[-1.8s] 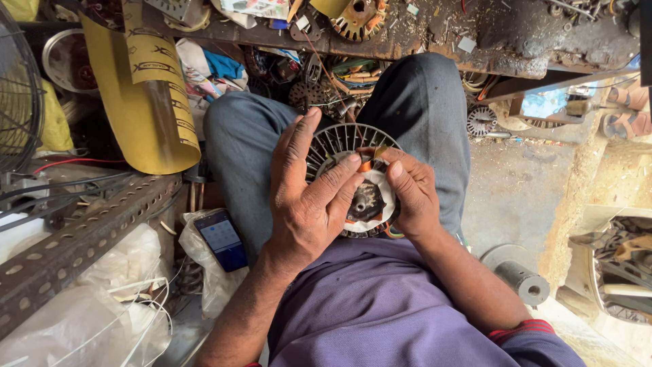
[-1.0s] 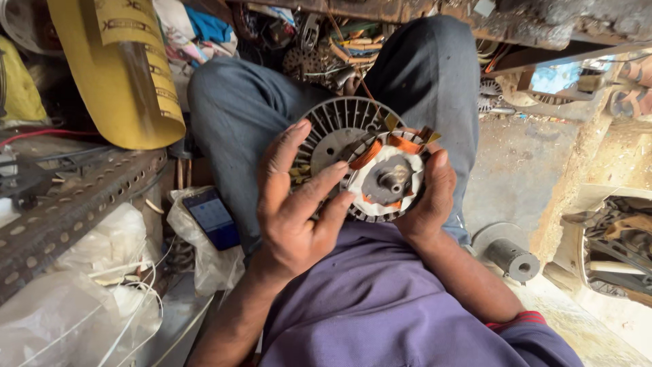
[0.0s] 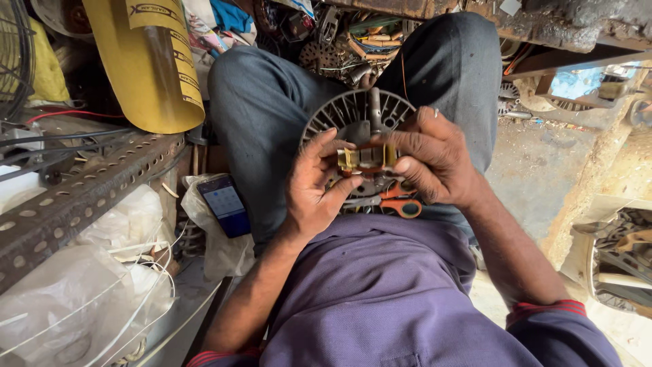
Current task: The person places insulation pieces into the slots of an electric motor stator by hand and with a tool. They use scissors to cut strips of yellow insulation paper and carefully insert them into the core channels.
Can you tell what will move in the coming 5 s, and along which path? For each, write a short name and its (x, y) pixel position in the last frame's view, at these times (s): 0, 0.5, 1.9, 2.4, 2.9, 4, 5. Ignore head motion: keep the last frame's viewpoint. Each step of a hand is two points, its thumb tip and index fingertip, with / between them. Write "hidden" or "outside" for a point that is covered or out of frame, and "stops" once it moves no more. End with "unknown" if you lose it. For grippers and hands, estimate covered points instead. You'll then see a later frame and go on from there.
orange-handled scissors: (387, 202) (387, 202) (387, 202) (387, 202) (381, 204) (381, 234) (389, 230)
printed yellow insulation paper strip: hidden hidden outside (400, 176) (383, 163) (405, 176) (424, 190)
left hand: (359, 180)/(334, 131) (371, 177)/(375, 158) (289, 99)/(288, 86) (401, 186)/(397, 130) (336, 160)/(331, 146) (366, 173)/(357, 157) (375, 195)/(377, 170)
right hand: (398, 164)/(382, 135) (368, 183)/(376, 139) outside (431, 168)/(426, 137) (402, 224)/(382, 197) (392, 263)/(374, 207) (397, 255)/(382, 211)

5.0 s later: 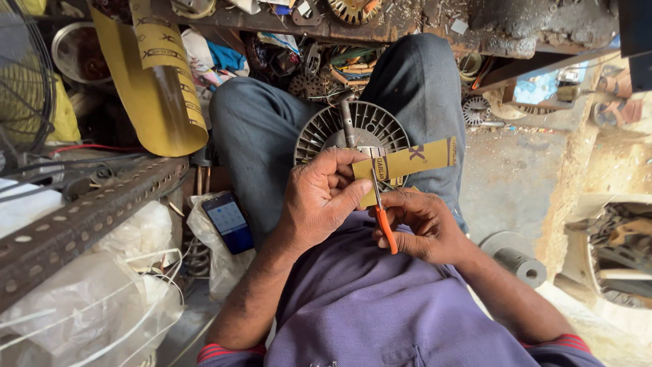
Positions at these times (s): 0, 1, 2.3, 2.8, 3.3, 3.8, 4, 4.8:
orange-handled scissors: (380, 211) (366, 230) (352, 217) (372, 209) (391, 215) (430, 197) stops
printed yellow insulation paper strip: (405, 162) (393, 189) (366, 154) (387, 158) (397, 185) stops
small yellow insulation paper piece: hidden hidden (314, 171) (322, 181) (327, 197) hidden hidden hidden
small yellow insulation paper piece: hidden hidden hidden hidden (357, 209) (393, 227) (390, 208) (370, 172)
left hand: (365, 181)/(366, 159) (384, 200)/(376, 186) (342, 163)/(340, 156) (353, 178)/(353, 167) (353, 199)/(351, 184) (374, 243)/(381, 237) (382, 230)/(383, 211) (361, 182)/(352, 174)
right hand: (390, 241)/(374, 202) (378, 248)/(363, 221) (371, 243)/(357, 205) (374, 238)/(361, 202) (387, 249)/(375, 208) (411, 217)/(392, 196) (402, 199)/(395, 189) (382, 188)/(387, 170)

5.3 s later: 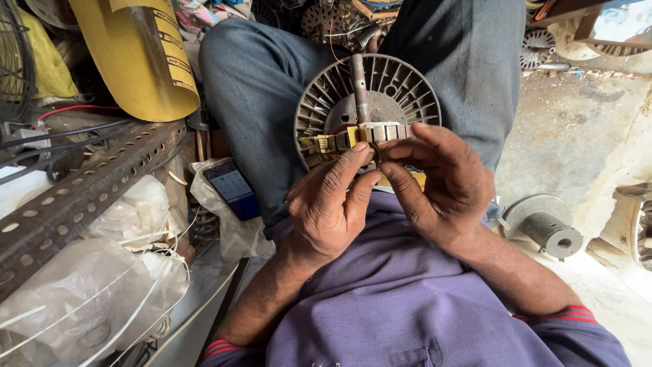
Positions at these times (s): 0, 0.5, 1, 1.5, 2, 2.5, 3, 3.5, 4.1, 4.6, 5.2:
motor stator with shaft and copper coils: (362, 136) (362, 136) (380, 144) (381, 146) (375, 140) (375, 140) (375, 140) (375, 140) (386, 151) hidden hidden
small yellow insulation paper piece: hidden hidden (294, 173) (341, 178) (387, 184) (388, 160) (399, 152) hidden hidden hidden hidden
small yellow insulation paper piece: (374, 153) (376, 163) (332, 165) hidden hidden hidden hidden hidden hidden hidden hidden
left hand: (377, 174)/(361, 146) (369, 157)/(365, 143) (335, 174)/(314, 142) (373, 210)/(392, 191) (392, 216)/(403, 179) (375, 171)/(364, 156) (394, 171)/(392, 148) (390, 157)/(398, 145) (394, 156)/(395, 114) (425, 154)/(416, 151) (417, 159)/(424, 162)
right hand: (389, 172)/(418, 127) (387, 168)/(419, 132) (384, 162)/(401, 91) (397, 166)/(408, 124) (402, 198)/(399, 192) (406, 176)/(412, 164) (405, 175)/(411, 148) (403, 168)/(424, 130) (394, 172)/(426, 111) (410, 162)/(427, 99) (407, 164)/(418, 103)

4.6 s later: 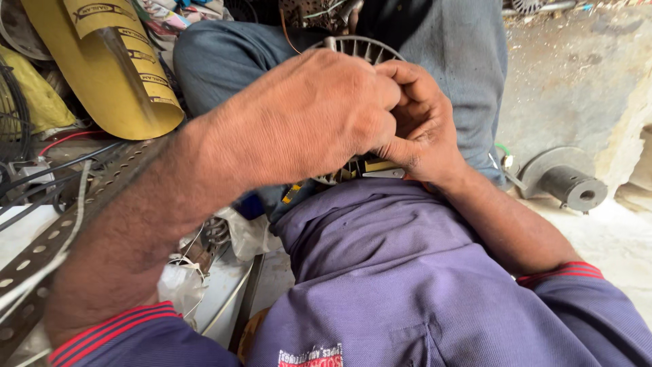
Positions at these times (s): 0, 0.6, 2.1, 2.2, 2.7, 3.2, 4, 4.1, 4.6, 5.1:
motor stator with shaft and copper coils: hidden hidden (332, 135) (337, 134) (331, 121) (285, 152) (330, 143) (333, 126) (345, 131) (345, 134)
small yellow insulation paper piece: hidden hidden (366, 130) (368, 128) (355, 118) (360, 123) (369, 131) hidden hidden hidden
left hand: (374, 137)/(367, 135) (370, 143)/(381, 144) (319, 149)/(306, 150) (324, 147)/(314, 148) (331, 147)/(321, 134) (301, 167)/(281, 135) (332, 156)/(322, 138) (352, 151)/(353, 127) (360, 145)/(369, 127) (365, 149)/(375, 131)
right hand: (371, 146)/(380, 77) (369, 148)/(372, 82) (340, 149)/(348, 91) (344, 149)/(351, 91) (331, 138)/(329, 74) (324, 161)/(317, 133) (368, 145)/(376, 122) (373, 144)/(379, 120) (374, 144)/(375, 119) (371, 143)/(372, 116)

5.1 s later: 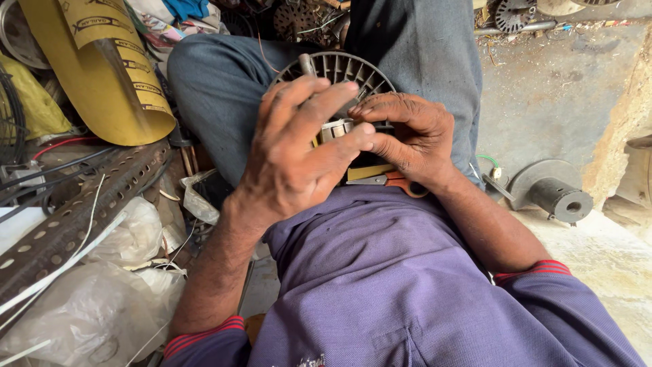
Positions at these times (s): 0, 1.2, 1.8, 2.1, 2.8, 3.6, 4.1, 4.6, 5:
motor stator with shaft and copper coils: (338, 131) (355, 128) (353, 130) (335, 139) (303, 144) (262, 154) (283, 142) (294, 145) (291, 154)
small yellow insulation paper piece: hidden (368, 127) (364, 130) (359, 133) (331, 132) (313, 140) (321, 135) (331, 139) (332, 142)
small yellow insulation paper piece: hidden hidden hidden (324, 142) (332, 116) (326, 132) hidden hidden hidden
left hand: (357, 146)/(367, 128) (369, 144)/(371, 88) (358, 142)/(353, 131) (343, 145)/(335, 123) (324, 136)/(324, 124) (312, 155)/(263, 118) (320, 150)/(303, 120) (332, 143)/(318, 124) (284, 155)/(267, 137)
right hand: (363, 141)/(365, 116) (379, 124)/(370, 103) (369, 141)/(371, 130) (369, 142)/(372, 128) (359, 125)/(359, 103) (324, 121)/(310, 114) (359, 131)/(334, 125) (341, 127)/(301, 92) (367, 100)/(359, 92)

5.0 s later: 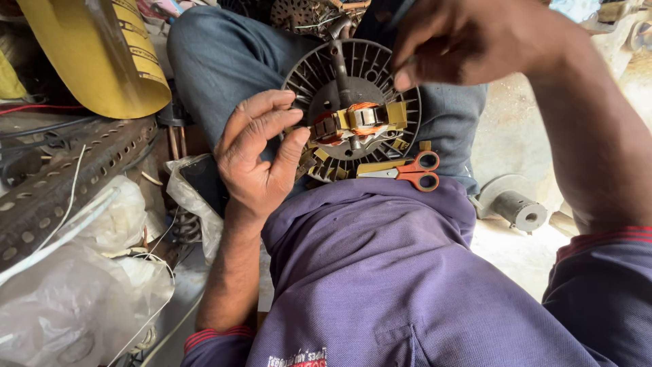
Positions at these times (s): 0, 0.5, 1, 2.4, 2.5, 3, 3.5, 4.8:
thin copper wire: hidden outside (438, 2) outside outside outside hidden hidden
left hand: (312, 129)/(297, 107) (362, 137)/(357, 133) (375, 136)/(374, 120) (371, 104)/(372, 86) (381, 60)/(364, 46) (367, 104)/(367, 92) (360, 140)/(365, 131) (350, 95)/(345, 94)
right hand: (402, 81)/(393, 73) (357, 54)/(360, 48) (419, 142)/(421, 135) (395, 25)/(396, 19) (390, 11)/(393, 8) (389, 27)/(392, 25) (393, 82)/(396, 70) (374, 19)/(378, 21)

